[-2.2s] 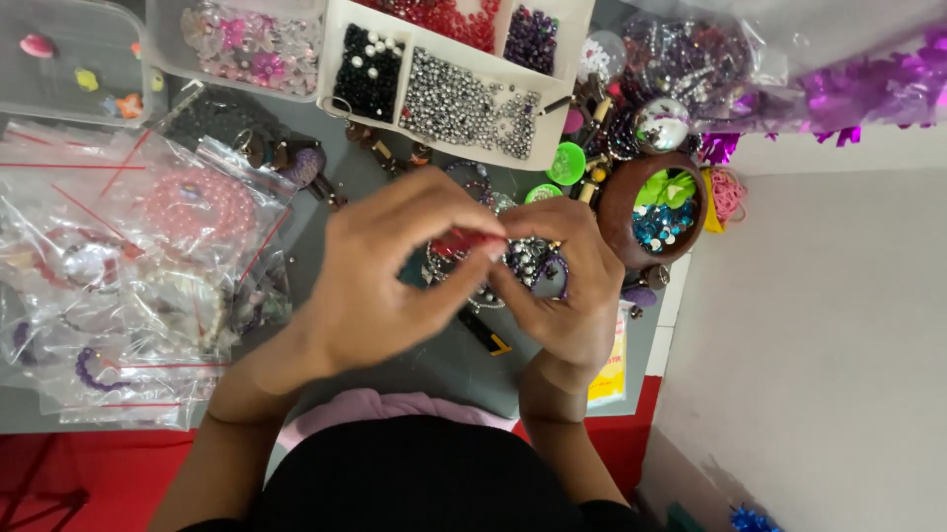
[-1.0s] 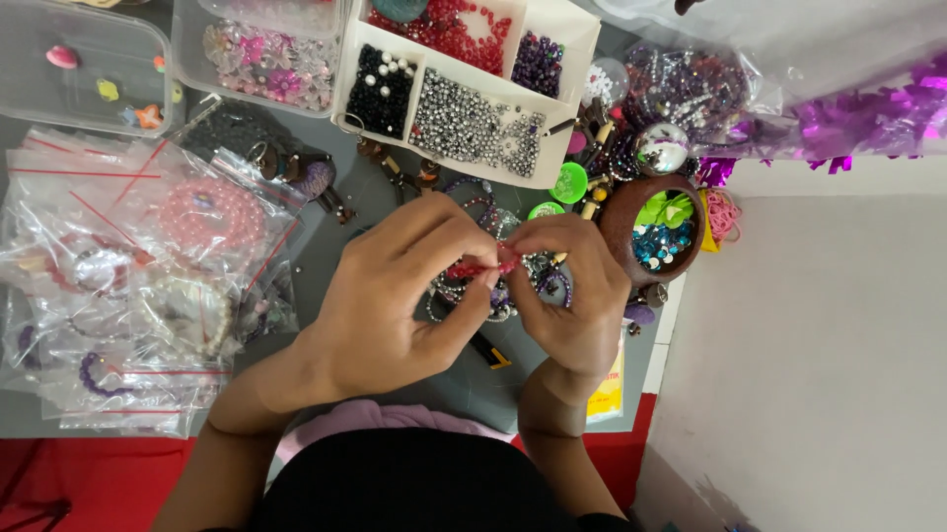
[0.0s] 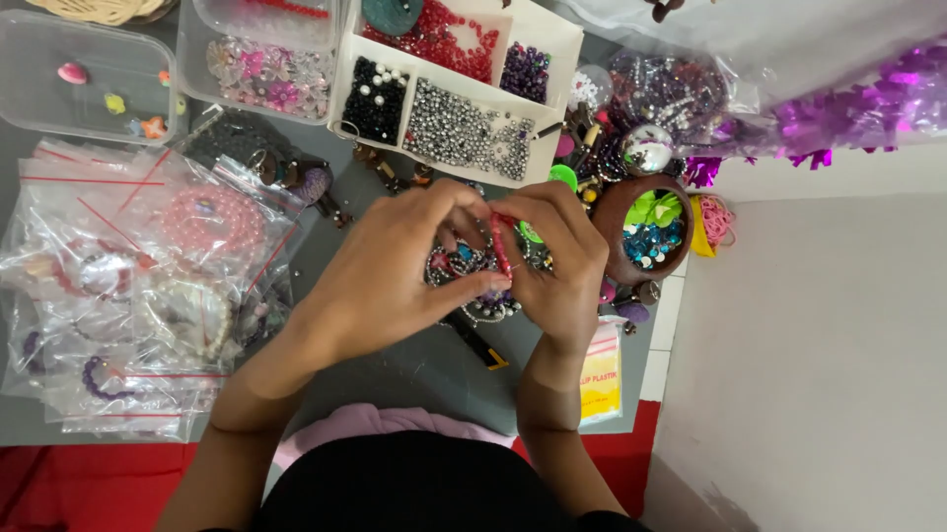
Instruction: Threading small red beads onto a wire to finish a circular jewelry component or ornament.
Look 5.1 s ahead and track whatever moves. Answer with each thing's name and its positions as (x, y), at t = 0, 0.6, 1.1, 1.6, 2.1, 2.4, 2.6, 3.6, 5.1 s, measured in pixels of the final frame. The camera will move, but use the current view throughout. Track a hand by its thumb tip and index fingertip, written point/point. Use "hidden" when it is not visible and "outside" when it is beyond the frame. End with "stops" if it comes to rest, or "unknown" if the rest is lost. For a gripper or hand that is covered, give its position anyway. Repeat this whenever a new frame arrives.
left hand: (509, 287)/(489, 221) (483, 236)/(484, 224) (510, 266)/(497, 232) (501, 251)/(501, 231) (504, 255)/(519, 222) (504, 248)/(514, 220) (521, 266)/(515, 221) (507, 253)/(505, 227) (494, 235)/(501, 239)
right hand: (499, 213)/(493, 206) (507, 238)/(506, 214) (518, 227)/(516, 215) (526, 235)/(540, 236) (519, 235)/(523, 238) (517, 233)/(522, 232) (518, 233)/(522, 233) (513, 237)/(519, 234) (553, 249)/(568, 228)

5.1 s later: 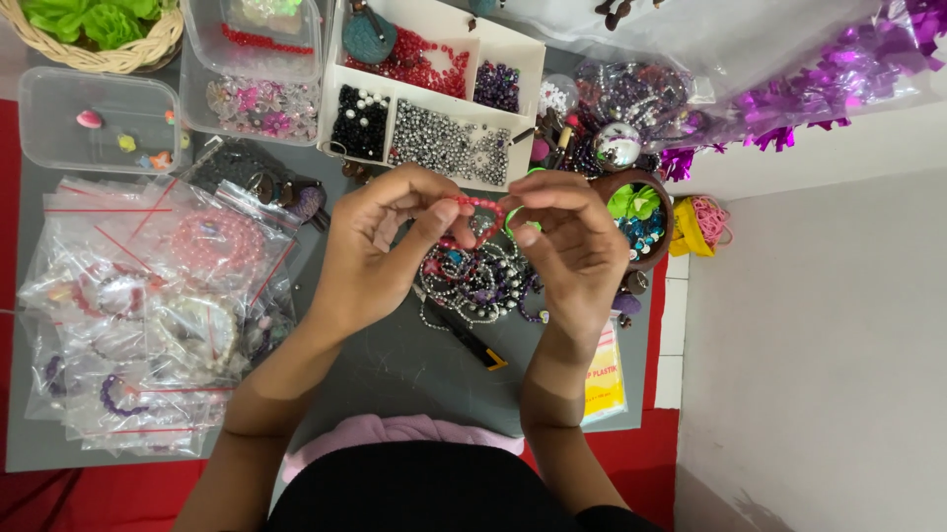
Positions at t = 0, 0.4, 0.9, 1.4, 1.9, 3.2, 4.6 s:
red bead bracelet with heart charm: (473, 223) (474, 218) (474, 234) (460, 227) (441, 229) (438, 237) (462, 254)
left hand: (457, 210)/(466, 216) (455, 209)/(467, 211) (480, 225)/(483, 216) (483, 226)/(486, 223) (478, 225)/(484, 223) (480, 241)/(485, 245) (492, 248)/(512, 247)
right hand: (517, 224)/(527, 202) (499, 224)/(502, 217) (490, 229)/(502, 217) (477, 233)/(495, 215) (480, 226)/(492, 225) (482, 252)/(492, 236) (498, 247)/(512, 241)

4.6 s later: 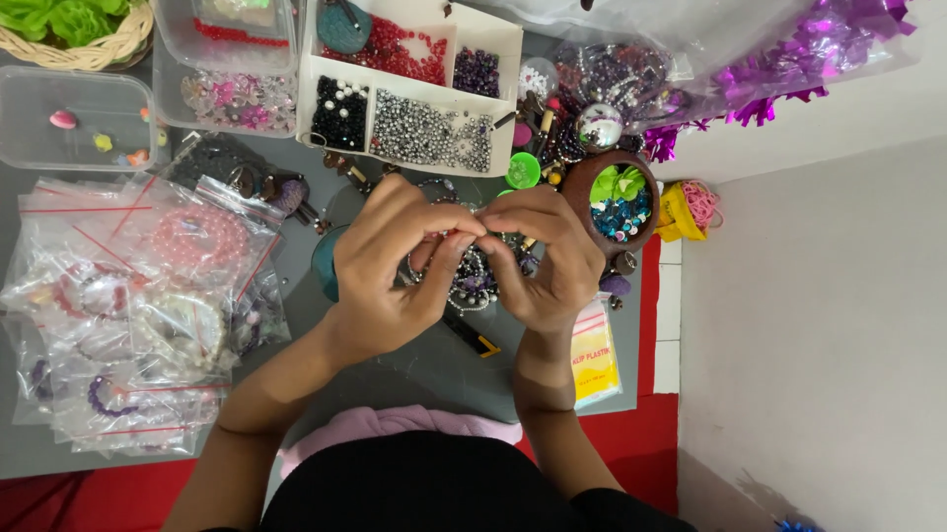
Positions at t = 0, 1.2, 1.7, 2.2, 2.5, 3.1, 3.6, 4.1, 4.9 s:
red bead bracelet with heart charm: (440, 236) (458, 226) (462, 239) (424, 252) (453, 246) (491, 220) (492, 186) (471, 190) (473, 230)
left hand: (468, 229)/(488, 226) (475, 227)/(499, 233) (482, 253)/(502, 254) (486, 269)/(486, 264) (455, 258)/(462, 242) (462, 225)/(441, 167) (475, 230)/(476, 198) (443, 199)/(433, 168) (465, 223)/(458, 196)
right hand: (475, 229)/(489, 222) (504, 220)/(504, 221) (521, 231)/(513, 242) (575, 229)/(549, 258) (561, 224)/(560, 226) (542, 206)/(518, 212) (537, 189)/(542, 162) (510, 186)/(516, 170) (488, 222)/(489, 211)

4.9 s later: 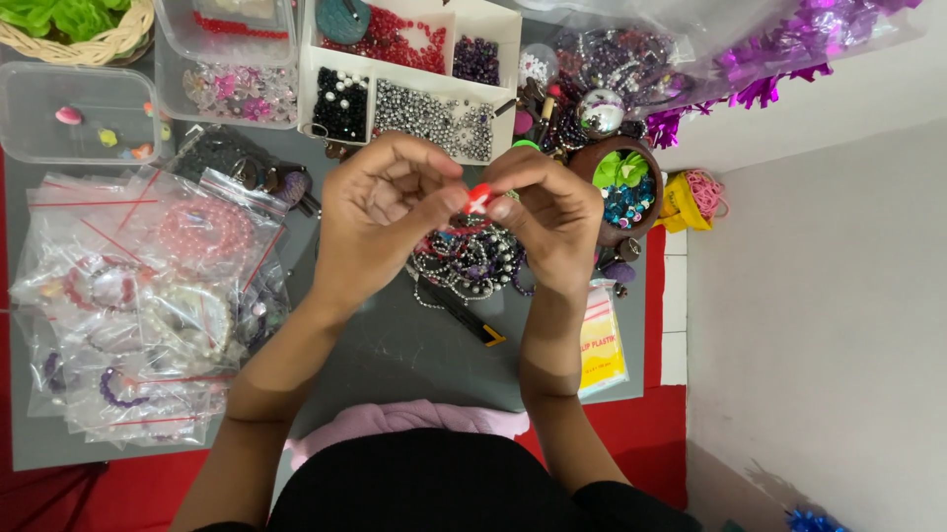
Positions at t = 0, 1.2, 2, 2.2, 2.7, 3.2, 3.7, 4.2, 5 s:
red bead bracelet with heart charm: (473, 208) (482, 209) (499, 193) (495, 179) (447, 139) (451, 141) (452, 160) (454, 179) (454, 167)
left hand: (466, 201)/(458, 175) (468, 192)/(464, 179) (483, 219)/(464, 174) (486, 217)/(459, 174) (435, 176)/(419, 121) (450, 185)/(431, 94) (455, 210)/(441, 106) (451, 207)/(430, 98) (458, 217)/(427, 100)
right hand: (488, 200)/(490, 189) (524, 187)/(491, 193) (535, 157)/(511, 171) (499, 151)/(480, 166) (454, 159)/(454, 149) (453, 188)/(467, 180) (465, 181)/(469, 171) (473, 177)/(471, 172) (450, 188)/(482, 163)

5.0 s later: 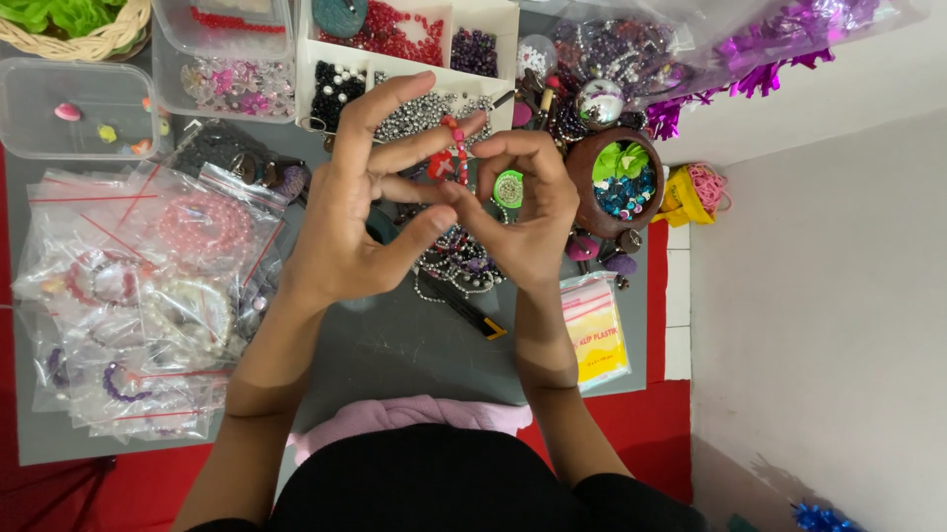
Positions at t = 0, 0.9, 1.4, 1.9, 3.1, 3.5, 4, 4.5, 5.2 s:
red bead bracelet with heart charm: (451, 157) (452, 153) (455, 159) (468, 178) (467, 167) (486, 170) (490, 184) stops
left hand: (455, 206)/(422, 88) (451, 203)/(425, 89) (453, 201)/(422, 88) (457, 214)/(439, 104) (420, 140)/(414, 114) (422, 149)/(428, 132) (478, 193)/(483, 169) (470, 198)/(482, 176) (475, 197)/(488, 170)
right hand: (448, 179)/(480, 153) (470, 164)/(484, 162) (485, 158)/(489, 162) (512, 154)/(513, 157) (520, 172)/(516, 168) (531, 157)/(521, 150) (515, 175)/(515, 150) (515, 161)/(508, 152) (509, 149)/(480, 136)

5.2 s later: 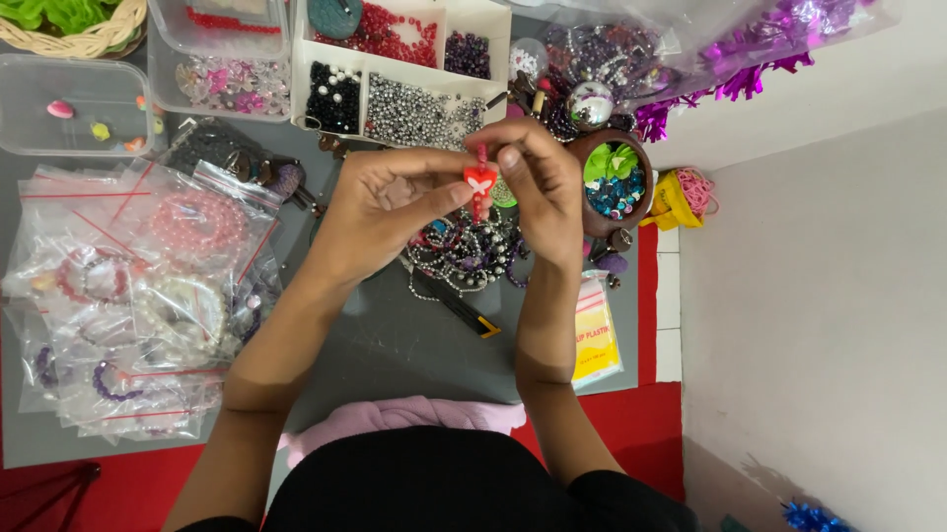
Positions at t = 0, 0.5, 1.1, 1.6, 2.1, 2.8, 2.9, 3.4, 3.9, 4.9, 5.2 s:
red bead bracelet with heart charm: (479, 182) (462, 163) (469, 163) (474, 162) (466, 163) (459, 159) (460, 160) (457, 161) stops
left hand: (469, 192)/(482, 166) (452, 173)/(454, 153) (433, 154)/(448, 149) (453, 184)/(432, 131) (437, 181)/(394, 115) (424, 171)/(384, 118) stops
right hand: (502, 147)/(473, 134) (506, 160)/(501, 143) (516, 167)/(514, 140) (528, 161)/(527, 139) (511, 162)/(519, 146) (499, 171)/(510, 149) (498, 172)/(509, 149) (495, 184)/(509, 162) (500, 182)/(512, 165) (495, 182)/(504, 177) (496, 178)/(500, 176)

